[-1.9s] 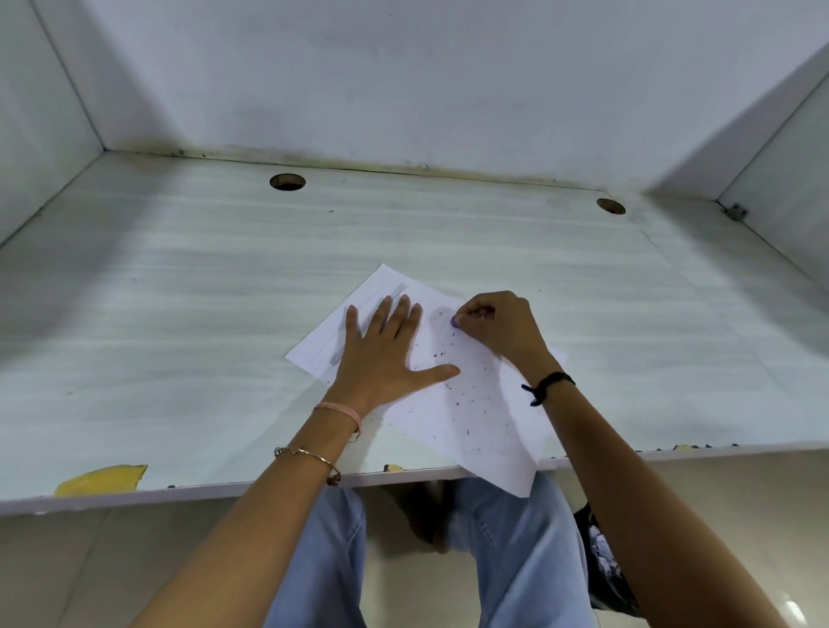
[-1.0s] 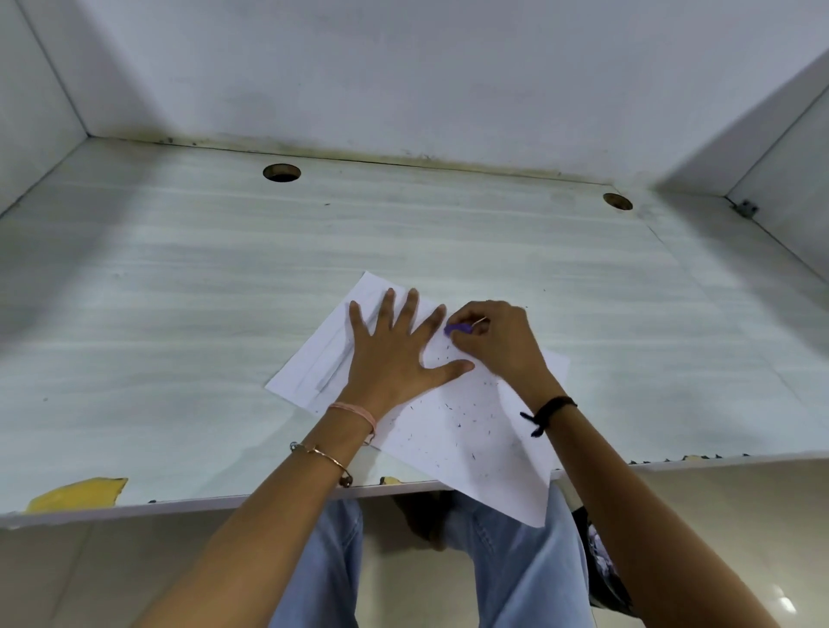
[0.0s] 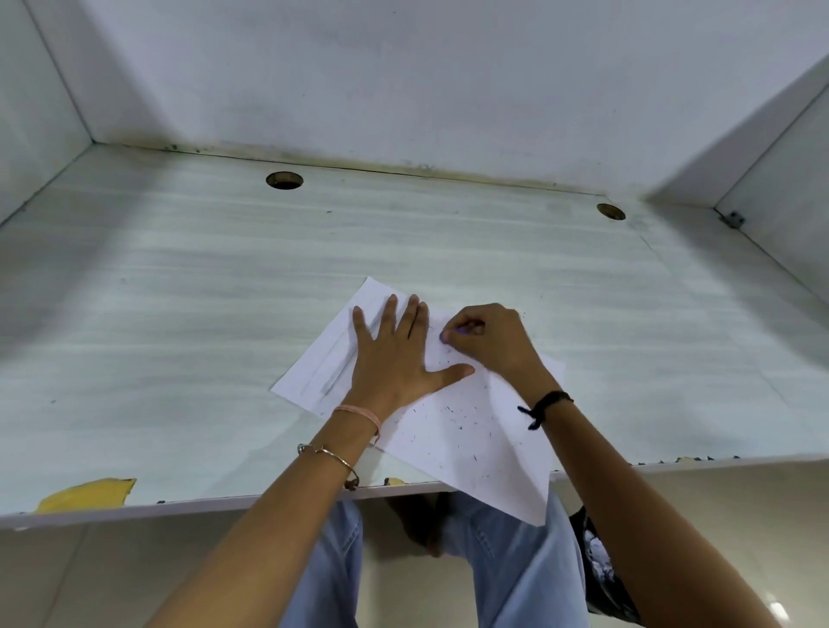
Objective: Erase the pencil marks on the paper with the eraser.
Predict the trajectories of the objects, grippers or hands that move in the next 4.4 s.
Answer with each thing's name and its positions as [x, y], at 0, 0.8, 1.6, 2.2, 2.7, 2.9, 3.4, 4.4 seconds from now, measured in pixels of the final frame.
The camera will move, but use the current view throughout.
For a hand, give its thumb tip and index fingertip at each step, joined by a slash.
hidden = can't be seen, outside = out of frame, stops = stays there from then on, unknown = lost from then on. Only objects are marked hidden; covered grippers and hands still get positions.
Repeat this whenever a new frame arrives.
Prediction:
small purple eraser: [461, 330] [482, 314] [490, 317] [463, 323] [443, 316] [430, 327] [401, 365] [394, 366]
left hand: [469, 364]/[421, 300] [470, 365]/[421, 299] [467, 365]/[441, 306] [469, 366]/[439, 306] [423, 313]/[420, 295] [387, 321]/[397, 300] [414, 406]/[374, 329] [418, 413]/[363, 325]
right hand: [449, 339]/[448, 339] [469, 326]/[470, 328] [486, 320]/[485, 320] [452, 329]/[455, 330] [447, 317]/[442, 320] [435, 326]/[430, 332] [403, 374]/[394, 366] [392, 371]/[388, 369]

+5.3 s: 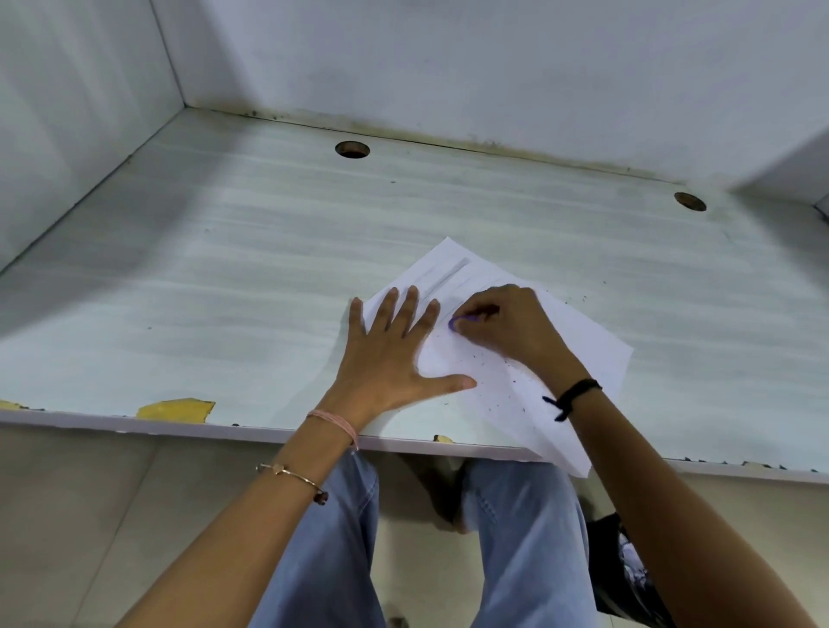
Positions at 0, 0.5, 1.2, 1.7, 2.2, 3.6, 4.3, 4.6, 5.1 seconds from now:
small purple eraser: [461, 321] [447, 343] [481, 317] [457, 349] [487, 308] [481, 311] [475, 312] [465, 319] [514, 294]
left hand: [470, 379]/[435, 295] [470, 379]/[441, 297] [469, 378]/[440, 297] [468, 379]/[441, 299] [468, 372]/[440, 298] [494, 345]/[463, 276] stops
right hand: [457, 324]/[455, 323] [446, 351]/[442, 349] [478, 324]/[475, 323] [454, 356]/[452, 354] [489, 309]/[489, 312] [483, 316]/[475, 312] [476, 316]/[469, 313] [468, 323]/[460, 320] [513, 297]/[512, 294]

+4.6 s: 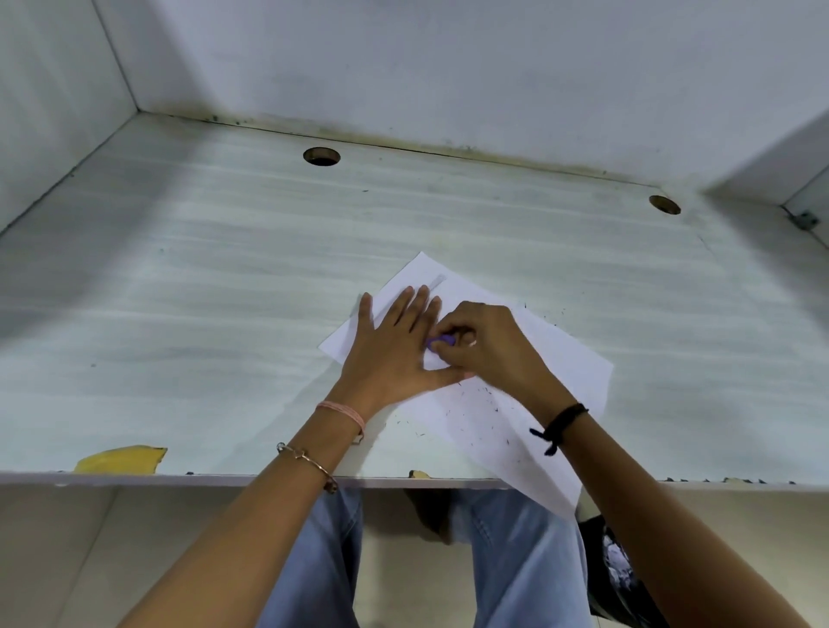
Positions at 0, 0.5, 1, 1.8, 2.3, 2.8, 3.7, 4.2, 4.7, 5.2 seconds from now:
small purple eraser: [440, 341] [491, 310] [487, 313] [486, 309] [486, 310] [485, 312] [489, 302] [501, 302] [498, 298] [513, 295]
left hand: [471, 367]/[438, 291] [469, 364]/[441, 292] [489, 351]/[465, 291] [490, 351]/[464, 286] [490, 351]/[462, 284] [488, 351]/[463, 284] [490, 350]/[465, 285] [500, 336]/[480, 284] [500, 336]/[480, 277] [498, 336]/[479, 277]
right hand: [443, 344]/[435, 341] [491, 313]/[489, 311] [481, 320]/[477, 317] [480, 314]/[478, 312] [479, 316]/[477, 316] [479, 322]/[476, 322] [486, 305]/[486, 305] [498, 307]/[497, 303] [491, 305]/[489, 306] [499, 299]/[501, 301]

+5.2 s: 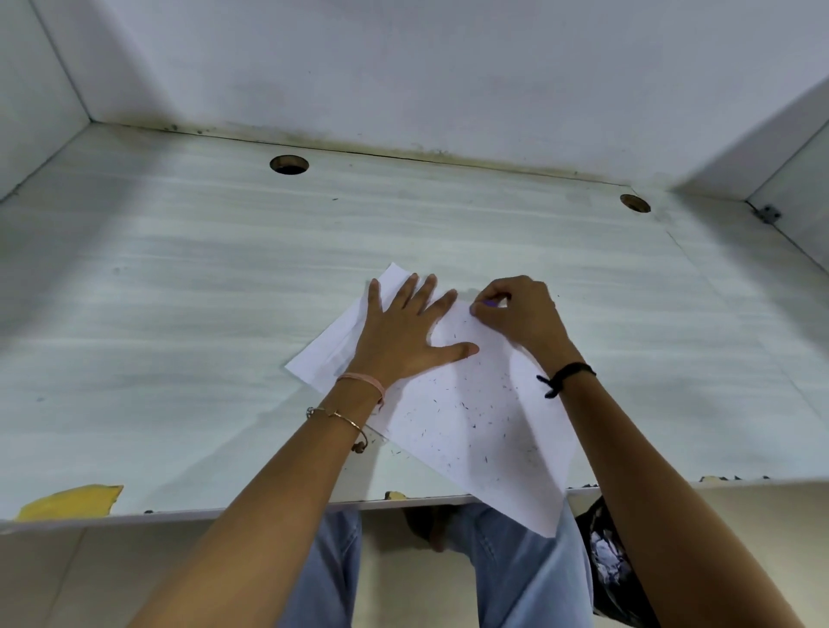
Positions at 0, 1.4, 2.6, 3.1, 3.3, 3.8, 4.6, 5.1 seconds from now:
small purple eraser: [488, 302] [440, 332] [377, 378] [374, 381] [394, 352] [389, 358] [397, 352] [395, 351]
left hand: [474, 344]/[453, 284] [390, 303]/[410, 296] [407, 403]/[365, 315] stops
right hand: [475, 307]/[476, 308] [431, 333]/[434, 334] [369, 388]/[368, 391] [369, 391]/[366, 395] [386, 361]/[385, 364] [379, 369]/[380, 372] [389, 362]/[387, 364] [386, 359]/[389, 362]

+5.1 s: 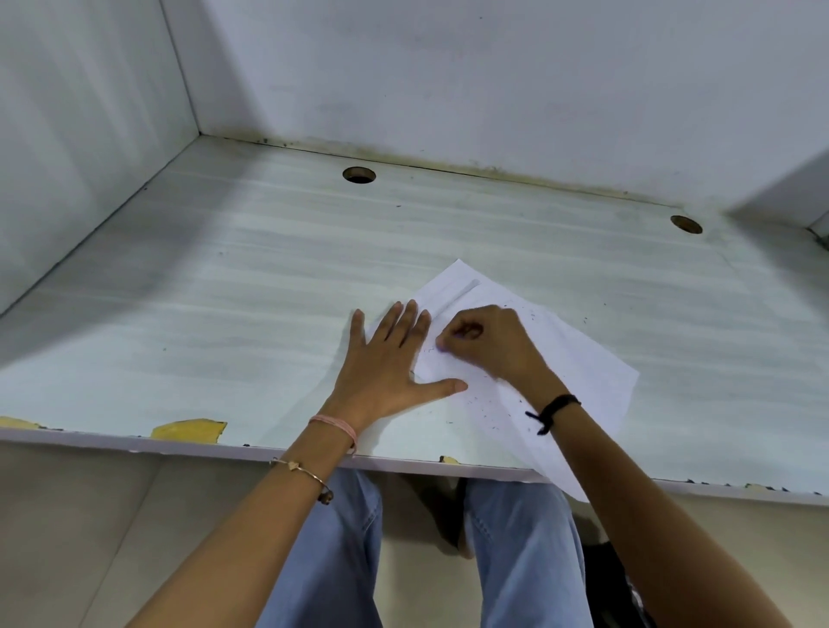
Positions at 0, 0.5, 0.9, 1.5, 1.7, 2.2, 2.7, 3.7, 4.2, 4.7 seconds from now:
small purple eraser: [452, 337] [494, 324] [487, 341] [462, 349] [468, 338] [487, 322] [483, 326] [498, 311] [502, 317] [506, 311]
left hand: [462, 380]/[426, 305] [437, 346]/[425, 316] [480, 377]/[453, 315] [479, 380]/[455, 305] [481, 379]/[455, 304] [480, 378]/[455, 303] [479, 379]/[455, 305] [480, 378]/[455, 304] [509, 354]/[475, 306] [506, 354]/[477, 292]
right hand: [443, 343]/[446, 346] [504, 319]/[495, 324] [487, 349]/[481, 338] [466, 352]/[458, 348] [471, 343]/[463, 339] [488, 328]/[480, 325] [486, 332]/[477, 329] [501, 316]/[497, 316] stops

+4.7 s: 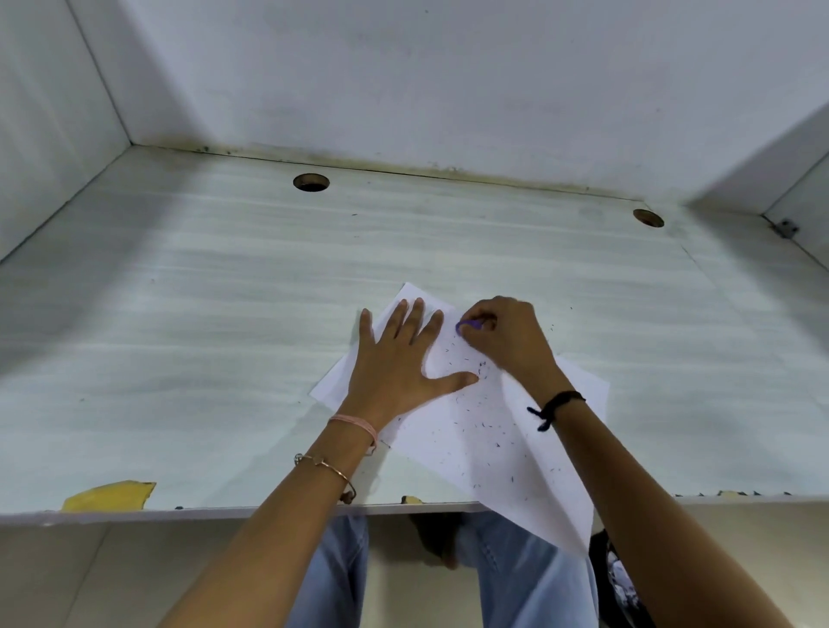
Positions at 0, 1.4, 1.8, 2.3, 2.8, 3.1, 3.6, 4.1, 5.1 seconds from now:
small purple eraser: [469, 325] [455, 339] [470, 321] [498, 313] [468, 317] [434, 350] [406, 367] [395, 370] [376, 402]
left hand: [471, 373]/[438, 305] [473, 374]/[439, 307] [470, 372]/[438, 307] [471, 374]/[436, 307] [453, 353]/[425, 303] [382, 338]/[397, 320] [417, 429]/[370, 340] [410, 433]/[364, 337] [411, 433]/[365, 337]
right hand: [465, 328]/[462, 328] [454, 345]/[449, 343] [466, 326]/[464, 327] [495, 315]/[495, 317] [469, 320]/[468, 322] [429, 354]/[430, 356] [404, 372]/[398, 367] [391, 377]/[387, 374] [374, 408]/[370, 407]

